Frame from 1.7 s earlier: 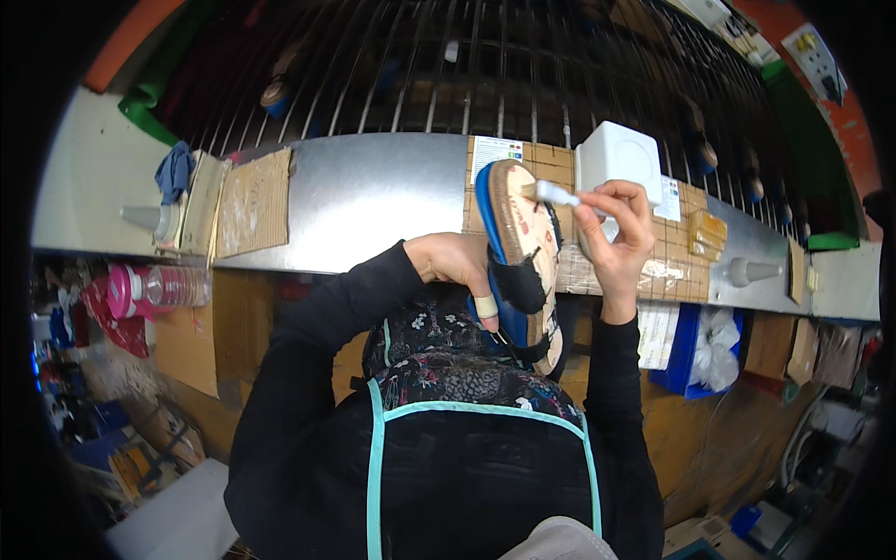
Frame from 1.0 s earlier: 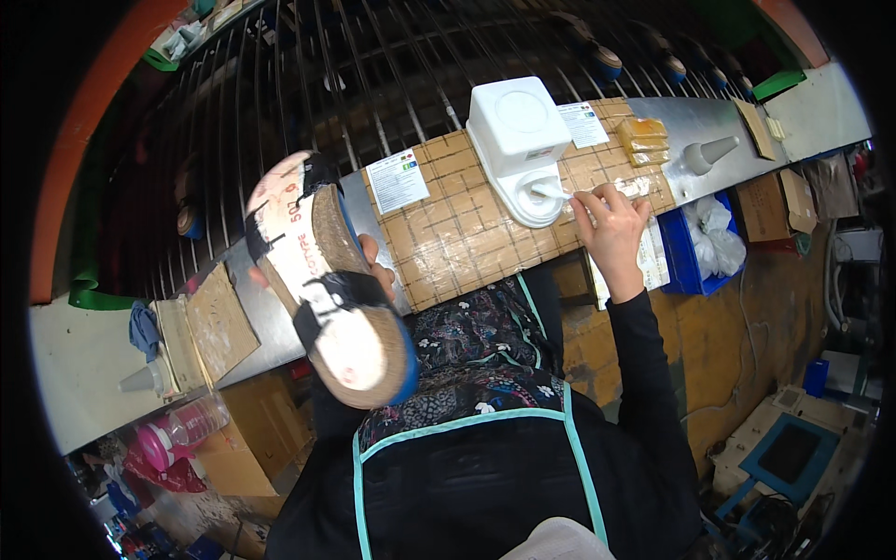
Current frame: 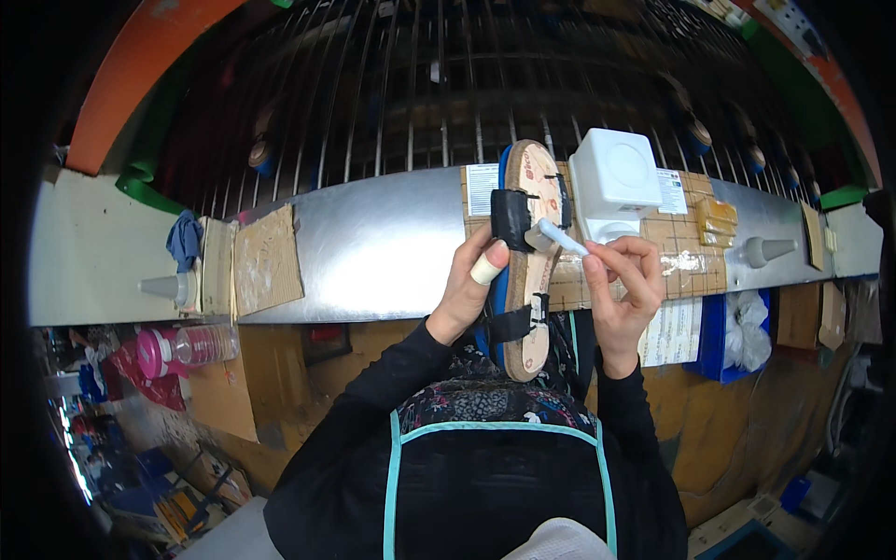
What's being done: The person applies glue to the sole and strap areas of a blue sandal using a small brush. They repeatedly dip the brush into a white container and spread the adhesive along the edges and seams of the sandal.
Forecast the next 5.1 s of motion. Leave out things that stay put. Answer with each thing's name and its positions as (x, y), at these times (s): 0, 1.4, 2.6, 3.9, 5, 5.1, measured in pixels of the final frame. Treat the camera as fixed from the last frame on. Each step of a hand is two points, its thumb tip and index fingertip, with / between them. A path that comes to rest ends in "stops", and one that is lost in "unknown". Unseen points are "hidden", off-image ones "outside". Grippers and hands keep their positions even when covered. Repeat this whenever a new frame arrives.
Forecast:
sandal with black straps on blue last: (526, 259) (522, 271) (502, 265) (489, 237) (462, 237) (460, 238)
small white glue brush: (566, 241) (584, 221) (544, 230) (537, 281) (528, 284) (527, 293)
left hand: (499, 246)/(518, 220) (511, 241)/(527, 229) (476, 219)/(504, 229) (462, 188)/(489, 197) (427, 190)/(460, 204) (423, 191)/(456, 205)
right hand: (585, 258)/(592, 241) (595, 237)/(603, 221) (560, 252)/(569, 235) (553, 291)/(560, 276) (542, 292)/(544, 278) (541, 299)/(543, 286)

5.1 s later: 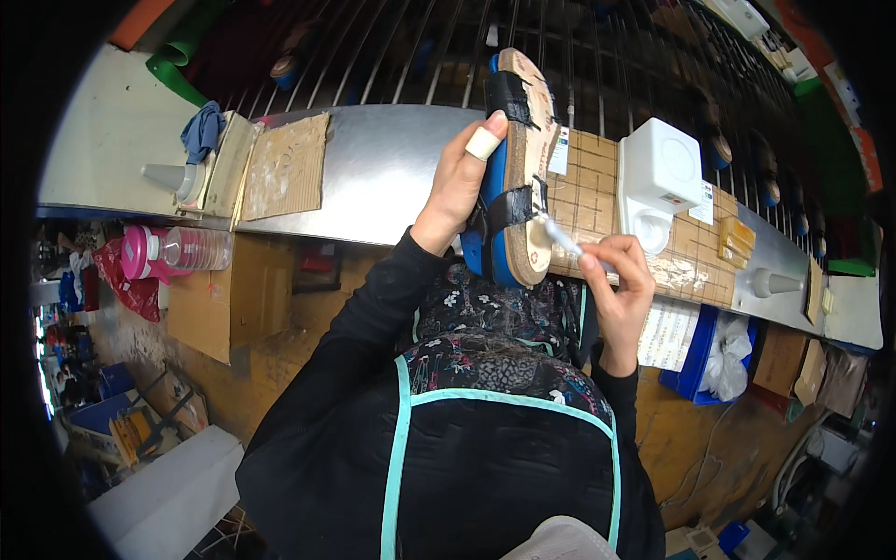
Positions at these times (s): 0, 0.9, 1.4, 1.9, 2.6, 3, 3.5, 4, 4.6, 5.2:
sandal with black straps on blue last: (517, 171) (488, 160) (504, 175) (512, 210) (515, 286) (520, 185) (561, 168) (621, 155) (482, 48) (442, 42)
small white glue brush: (568, 242) (558, 228) (564, 234) (567, 223) (549, 247) (558, 228) (608, 165) (625, 127) (719, 242) (772, 205)
left hand: (498, 113)/(518, 140) (496, 115)/(498, 129) (508, 101)/(525, 122) (531, 143)/(564, 163) (537, 242)/(567, 313) (509, 116)/(557, 142) (497, 117)/(555, 132) (489, 150)/(542, 139) (419, 54)/(475, 71) (400, 70)/(426, 75)
right hand: (582, 252)/(586, 239) (574, 243)/(583, 228) (575, 246)/(583, 229) (578, 232)/(584, 212) (565, 240)/(561, 218) (583, 244)/(589, 229) (610, 196)/(624, 181) (628, 161)/(642, 147) (715, 248)/(718, 243) (775, 214)/(759, 200)

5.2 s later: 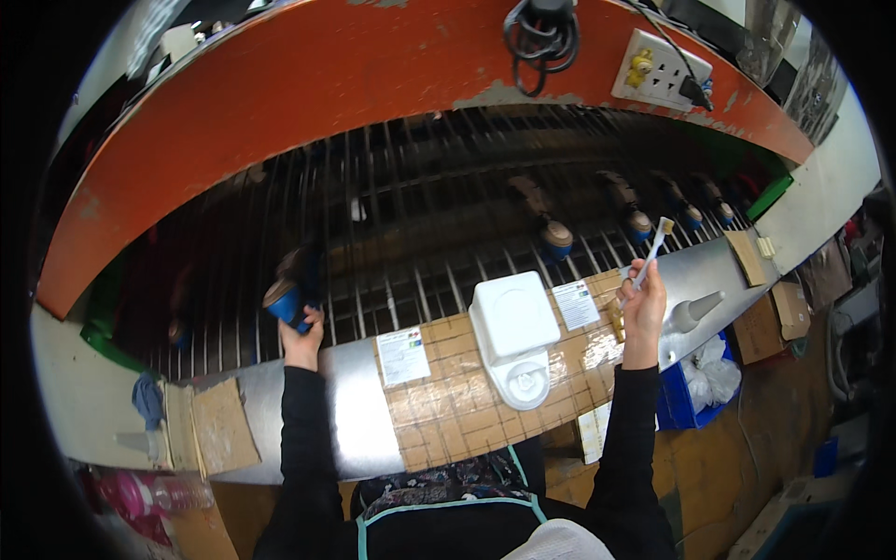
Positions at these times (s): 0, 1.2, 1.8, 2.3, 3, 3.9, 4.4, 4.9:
sandal with black straps on blue last: (291, 291) (332, 267) (294, 305) stops
sandal with black straps on blue last: (552, 231) (552, 231) (556, 216) (528, 415) (281, 468) (385, 460) (401, 459) (394, 458)
small white glue brush: (650, 256) (579, 158) (613, 157) (692, 393) (553, 377) (541, 386) (458, 432) (457, 394)
left hand: (282, 306)/(305, 303) (291, 312)/(313, 298) (301, 299)/(335, 296) (466, 452)/(504, 397) (306, 528)/(239, 427) (384, 440)/(345, 410) (410, 431)/(393, 410) (405, 438)/(400, 424)
right hand: (657, 262)/(635, 262) (565, 174)/(565, 173) (583, 187)/(601, 177) (638, 435)/(651, 393) (564, 382)/(570, 382) (551, 389)/(551, 391) (468, 445)/(468, 432) (468, 412)/(471, 397)

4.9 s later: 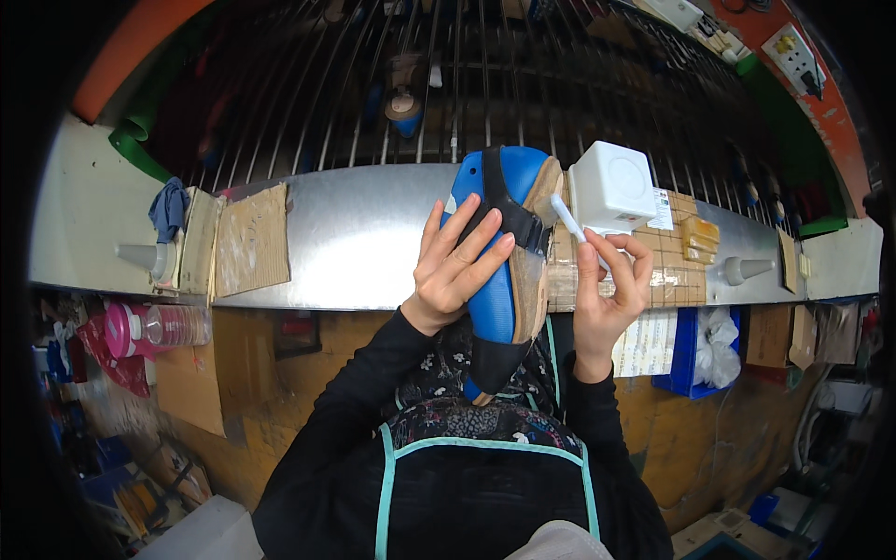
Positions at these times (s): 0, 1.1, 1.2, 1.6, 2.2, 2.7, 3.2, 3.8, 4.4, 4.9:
sandal with black straps on blue last: (507, 266) (522, 259) (520, 261) (522, 265) (521, 263) (522, 263) (523, 266) (517, 246) stops
small white glue brush: (573, 225) (607, 226) (600, 231) (597, 239) (598, 240) (606, 235) (591, 266) (574, 276) (570, 253) (574, 242)
left hand: (502, 260)/(512, 237) (518, 257)/(531, 236) (519, 258)/(532, 236) (524, 266)/(538, 232) (526, 253)/(539, 222) (522, 254)/(540, 230) (530, 262)/(542, 227) (524, 237)/(512, 207) (513, 242)/(522, 223) (518, 245)/(530, 227)
right hand: (578, 248)/(587, 232) (616, 246)/(630, 231) (611, 250)/(625, 234) (606, 258)/(620, 242) (611, 261)/(625, 244) (617, 254)/(629, 240) (613, 267)/(619, 250) (583, 292)/(582, 279) (577, 277)/(590, 263) (583, 271)/(602, 255)

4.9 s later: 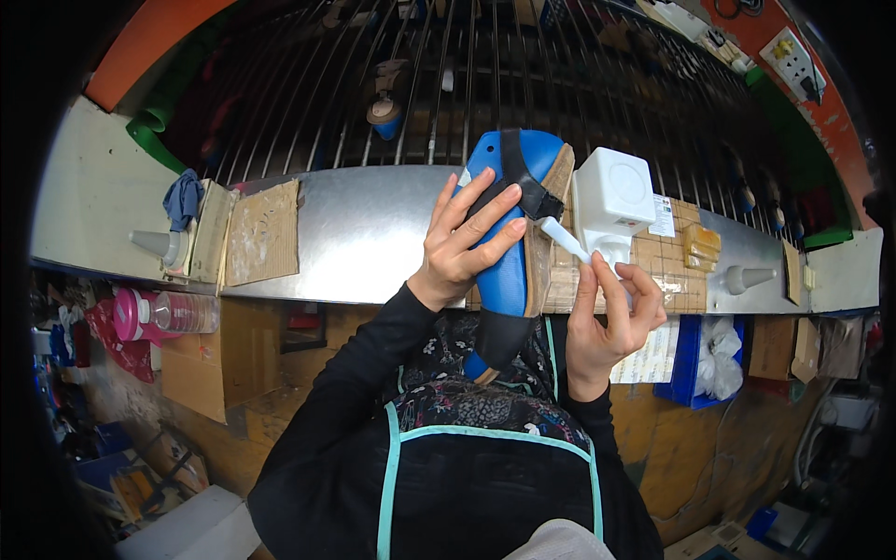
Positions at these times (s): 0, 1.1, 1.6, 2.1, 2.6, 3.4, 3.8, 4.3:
sandal with black straps on blue last: (514, 248) hidden (519, 253) (506, 240) (508, 235) (496, 229) (494, 226) (486, 216)
small white glue brush: (570, 242) (586, 247) (579, 266) (565, 284) (565, 256) (549, 298) (563, 258) (553, 292)
right hand: (579, 271)/(596, 255) (601, 263)/(613, 249) (592, 277)/(600, 261) (575, 288)/(582, 273) (584, 273)/(594, 257) (556, 308)/(565, 294) (579, 270)/(583, 255) (565, 310)/(565, 297)

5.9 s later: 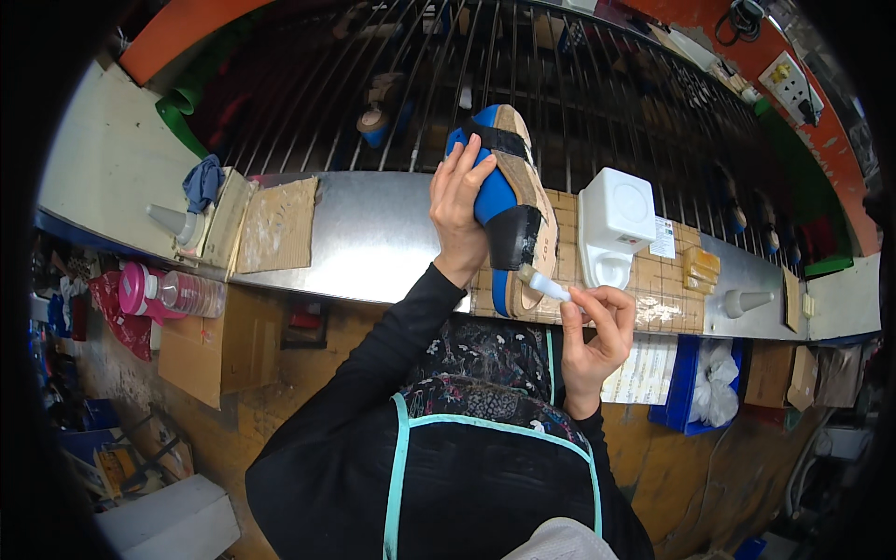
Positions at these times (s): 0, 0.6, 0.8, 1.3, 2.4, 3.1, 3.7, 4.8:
sandal with black straps on blue last: (507, 206) (500, 213) (497, 208) (503, 206) (542, 215) (539, 254) (535, 285) (481, 248)
small white glue brush: (556, 291) (550, 288) (554, 275) (558, 278) (583, 232) (580, 248) (579, 270) (625, 283)
left hand: (517, 194)/(494, 154) (501, 200)/(488, 161) (501, 195)/(489, 157) (498, 191)/(490, 155) (511, 243)/(527, 190) (502, 320)/(535, 279) (504, 348)/(538, 311) (403, 213)/(491, 177)
right hand: (563, 300)/(573, 286) (559, 309)/(561, 297) (561, 294)/(564, 281) (564, 289)/(572, 277) (586, 243)/(591, 227) (578, 256)/(586, 240) (579, 274)/(586, 262) (636, 296)/(639, 295)

